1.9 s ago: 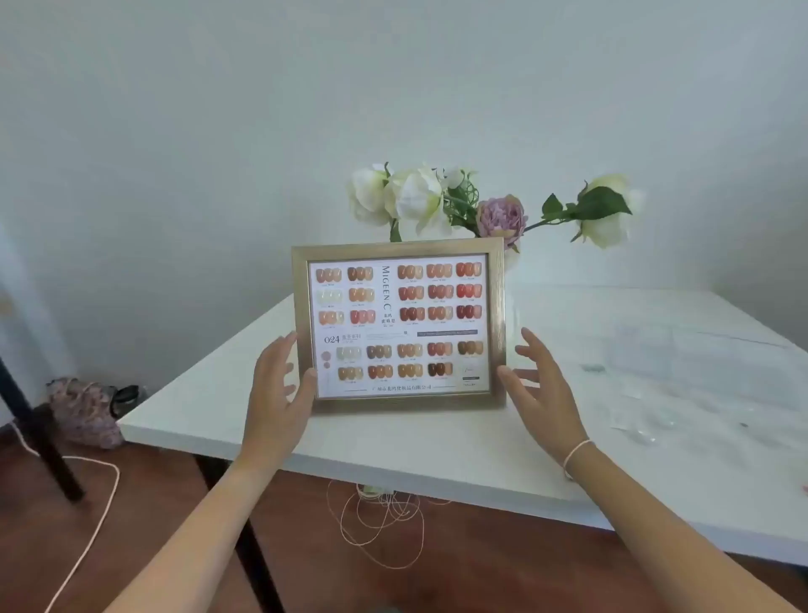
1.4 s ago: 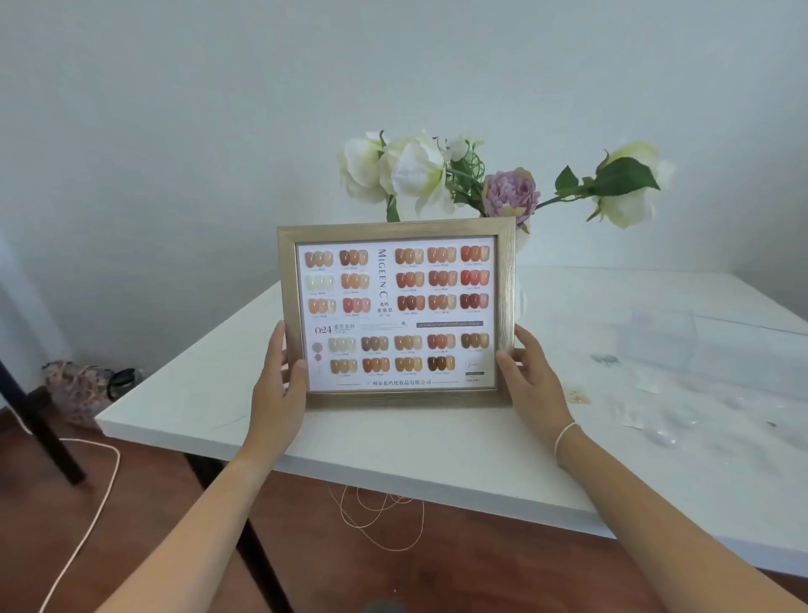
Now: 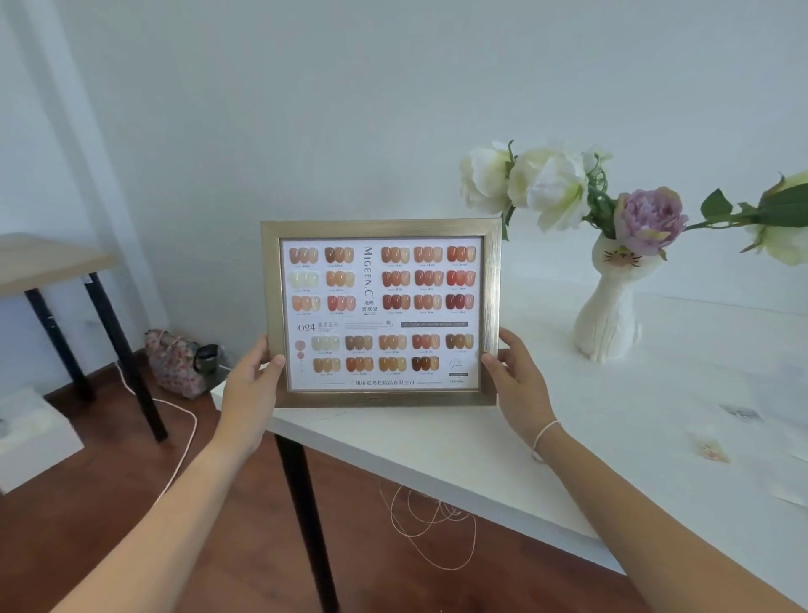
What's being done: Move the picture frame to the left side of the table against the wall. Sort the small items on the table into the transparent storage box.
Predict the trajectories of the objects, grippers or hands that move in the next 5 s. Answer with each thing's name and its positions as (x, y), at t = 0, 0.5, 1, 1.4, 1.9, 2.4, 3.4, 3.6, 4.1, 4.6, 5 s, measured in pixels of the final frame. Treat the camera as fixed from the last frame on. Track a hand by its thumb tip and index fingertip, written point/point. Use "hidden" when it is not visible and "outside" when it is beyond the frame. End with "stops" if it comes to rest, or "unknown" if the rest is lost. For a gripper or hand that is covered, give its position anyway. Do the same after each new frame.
gold picture frame with nail color chart: (383, 313) (357, 283) (389, 265) (416, 258) (433, 257) stops
left hand: (278, 356)/(283, 326) (272, 320)/(282, 298) (316, 294)/(325, 279) (347, 285)/(358, 272) (365, 284)/(375, 269) (367, 287)/(374, 265) (364, 307)/(355, 285) (382, 319)/(380, 293) (518, 364)/(515, 336) (675, 400)/(677, 374) (716, 436)/(713, 417)
right hand: (486, 351)/(489, 326) (444, 310)/(444, 291) (461, 290)/(462, 273) (484, 284)/(485, 268) (499, 284)/(501, 268) (500, 285)/(503, 268) (516, 307)/(529, 292) (523, 325)/(536, 306) (608, 386)/(618, 356) outside outside/(796, 417)

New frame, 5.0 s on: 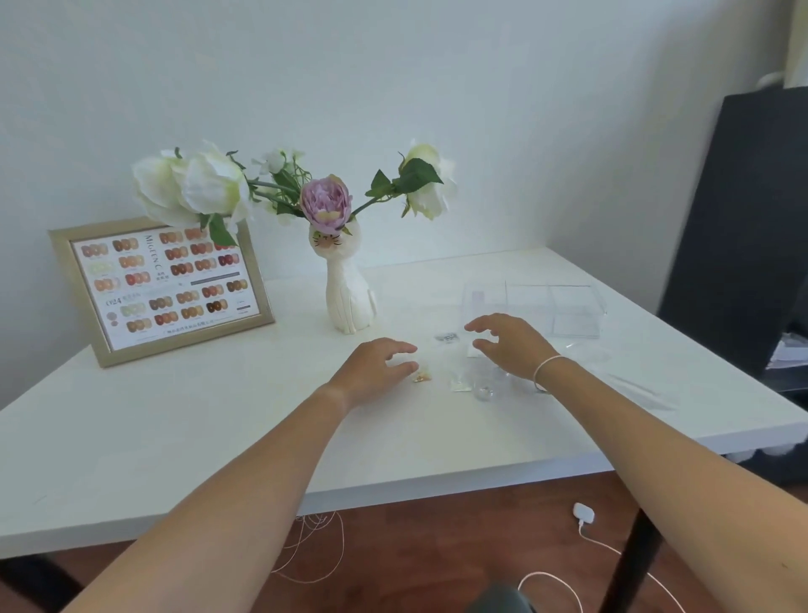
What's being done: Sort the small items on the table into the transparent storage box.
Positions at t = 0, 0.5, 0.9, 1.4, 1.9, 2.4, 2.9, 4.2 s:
small packet of orange-gold charms: (422, 375) (422, 375) (421, 372) (427, 338) (468, 287) (479, 310) (483, 320) (483, 320)
small packet of silver-purple charms: (477, 350) (477, 350) (479, 342) (482, 343) (508, 272) (513, 279) (487, 291) hidden
small packet of dark metallic charms: (447, 337) (447, 337) (447, 337) (447, 337) (447, 337) (447, 337) (447, 337) (419, 358)
left hand: (416, 363)/(418, 349) (423, 368)/(424, 353) (413, 356)/(424, 357) (416, 320)/(423, 319) (450, 270)/(460, 267) (470, 284)/(478, 287) (436, 300)/(444, 297) (413, 360)/(409, 354)
right hand: (476, 339)/(465, 328) (470, 346)/(464, 334) (467, 347)/(464, 325) (479, 328)/(474, 327) (519, 256)/(514, 253) (526, 263)/(520, 258) (497, 273)/(490, 272) (454, 384)/(452, 366)

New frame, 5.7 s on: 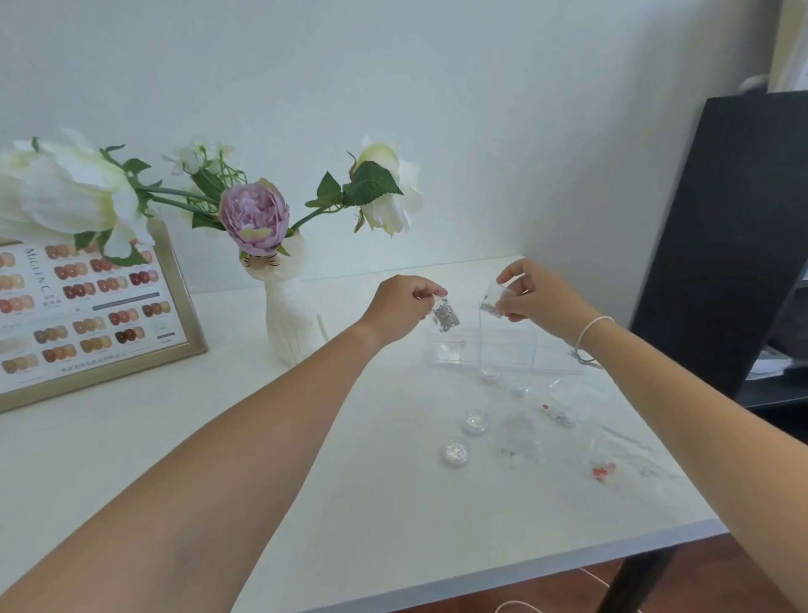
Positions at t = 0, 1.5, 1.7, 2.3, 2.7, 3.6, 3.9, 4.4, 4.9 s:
small packet of dark metallic charms: (443, 315) (453, 351) (453, 351) hidden hidden hidden hidden hidden hidden
small packet of pale gold charms: (495, 301) (466, 307) (454, 318) (456, 354) hidden hidden hidden hidden hidden
small round clear jar: (456, 454) (456, 454) (456, 454) (456, 454) (457, 451) (452, 413) (474, 345) (499, 313) (491, 331)
small round clear jar: (475, 423) (475, 423) (475, 423) (475, 423) (475, 423) (498, 398) (532, 358) (545, 313) (531, 311)
left hand: (426, 298)/(443, 296) (426, 308)/(438, 305) (419, 315)/(433, 313) (438, 398)/(452, 395) (466, 456)/(468, 441) (459, 421)/(456, 417) (481, 345)/(477, 343) (502, 313)/(497, 312) (490, 323)/(491, 321)
right hand: (502, 305)/(499, 286) (477, 292)/(473, 288) (464, 303)/(460, 299) (468, 325)/(462, 330) (475, 416)/(468, 404) (495, 404)/(497, 397) (530, 364)/(534, 357) (544, 315)/(550, 314) (527, 311)/(535, 310)

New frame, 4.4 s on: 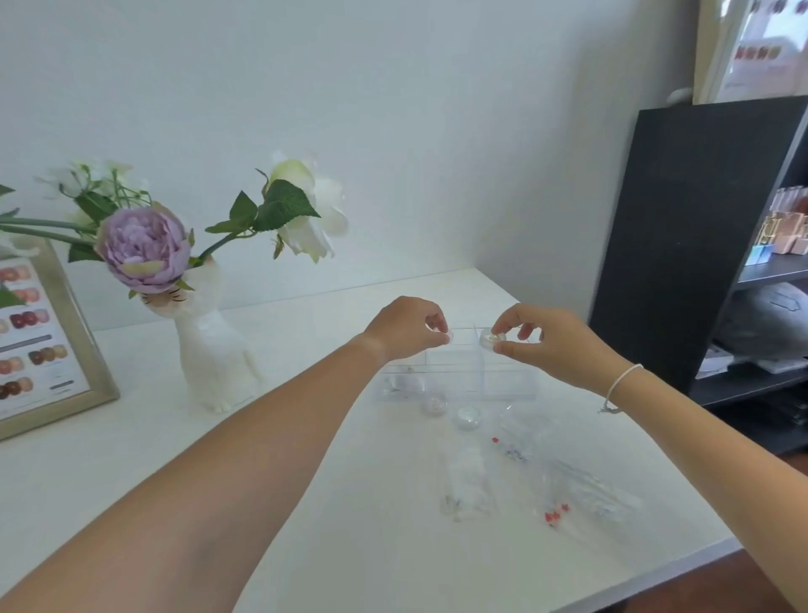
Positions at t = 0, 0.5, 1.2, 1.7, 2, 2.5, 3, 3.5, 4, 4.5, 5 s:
small round clear jar: (446, 336) (440, 355) stops
small round clear jar: (489, 339) (476, 335) (456, 341) (460, 357) stops
small round clear jar: (434, 406) (434, 406) (434, 406) (434, 406) (435, 408) (435, 408) (428, 390) (447, 351) (440, 363) stops
small round clear jar: (467, 418) (467, 418) (467, 418) (467, 418) (467, 418) (467, 418) (468, 415) (496, 377) (505, 349) (494, 346) (488, 346)
left hand: (448, 337)/(443, 336) (438, 346)/(440, 344) (427, 365)/(430, 370) (424, 414)/(435, 398) (431, 412)/(430, 403) (438, 412)/(431, 410) (433, 396)/(426, 394) (445, 349)/(441, 347) (442, 366)/(439, 362) (445, 369)/(440, 366) (444, 357)/(441, 356)
right hand: (488, 341)/(494, 339) (471, 335)/(480, 334) (456, 339)/(459, 335) (457, 348)/(462, 339) (464, 338)/(463, 337) (465, 395)/(468, 390) (458, 414)/(457, 400) (492, 377)/(490, 368) (498, 350)/(501, 344) (489, 348)/(493, 344) (480, 347)/(485, 344)

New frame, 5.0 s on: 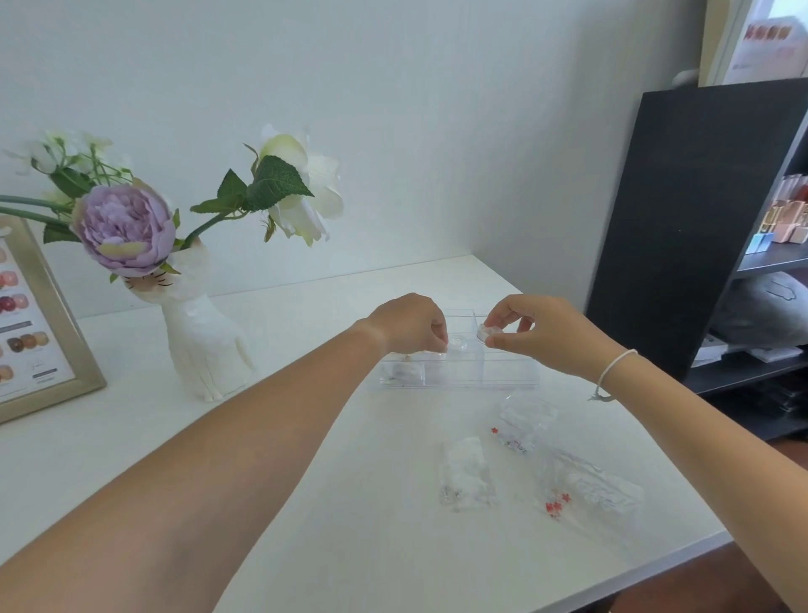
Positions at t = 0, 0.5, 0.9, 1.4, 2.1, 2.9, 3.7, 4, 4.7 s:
small round clear jar: (489, 334) (457, 342) (462, 358) stops
clear zip bag of silver charms: (466, 474) (466, 474) (466, 474) (466, 474) (466, 474) (458, 471) (510, 303) (504, 325) hidden
clear zip bag of mixed charms with a red bead: (523, 423) (523, 423) (523, 423) (523, 423) (523, 423) (529, 426) (600, 291) (595, 289) (519, 304)
left hand: (442, 345)/(440, 344) (398, 331)/(395, 313) (387, 340)/(382, 319) (386, 344)/(382, 333) (417, 361)/(422, 343) (459, 458)/(459, 449) (492, 271)/(506, 273) (490, 298)/(503, 300) (415, 307)/(429, 295)
right hand: (481, 334)/(486, 332) (459, 342)/(462, 337) (456, 359)/(459, 350) (454, 359)/(461, 353) (533, 377)/(537, 375) (547, 404)/(553, 394) (631, 269)/(631, 262) (620, 268)/(625, 261) (539, 281)/(535, 274)

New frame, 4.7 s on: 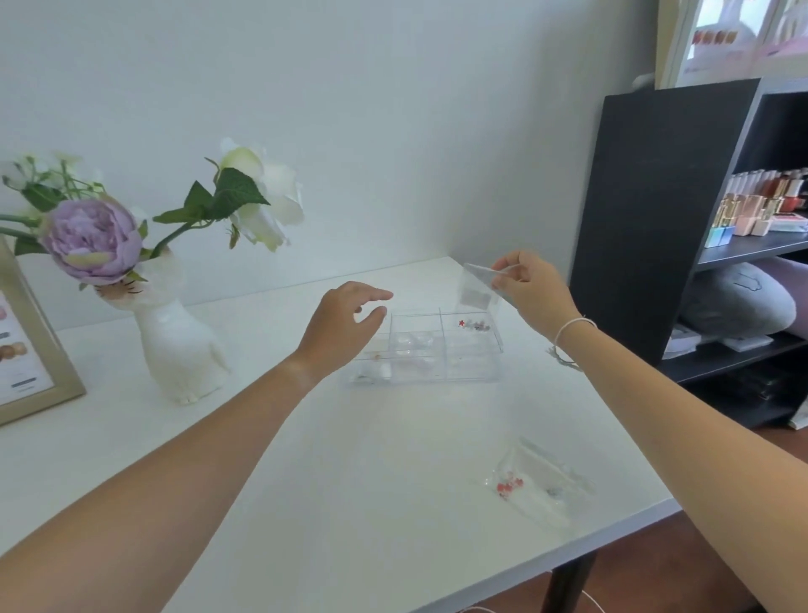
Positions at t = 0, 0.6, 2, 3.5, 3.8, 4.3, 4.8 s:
transparent three-compartment storage box: (423, 349) (423, 349) (423, 349) (423, 349) (423, 349) (420, 347) (419, 328)
clear zip bag of mixed charms with a red bead: (477, 301) (467, 359) (467, 359) hidden hidden hidden hidden
clear zip bag of red charms: (537, 482) (537, 482) (516, 470) (466, 339) (467, 352) (467, 352) hidden
left hand: (380, 307)/(393, 295) (345, 349)/(349, 331) (345, 352)/(345, 335) (345, 351)/(347, 333) (347, 352)/(342, 328) (362, 381)/(338, 333) (364, 358)/(336, 317)
right hand: (497, 278)/(492, 272) (483, 319)/(473, 302) (497, 457)/(495, 443) (465, 310)/(466, 306) (467, 298)/(472, 291) (472, 378)/(492, 318) (473, 347)/(485, 296)

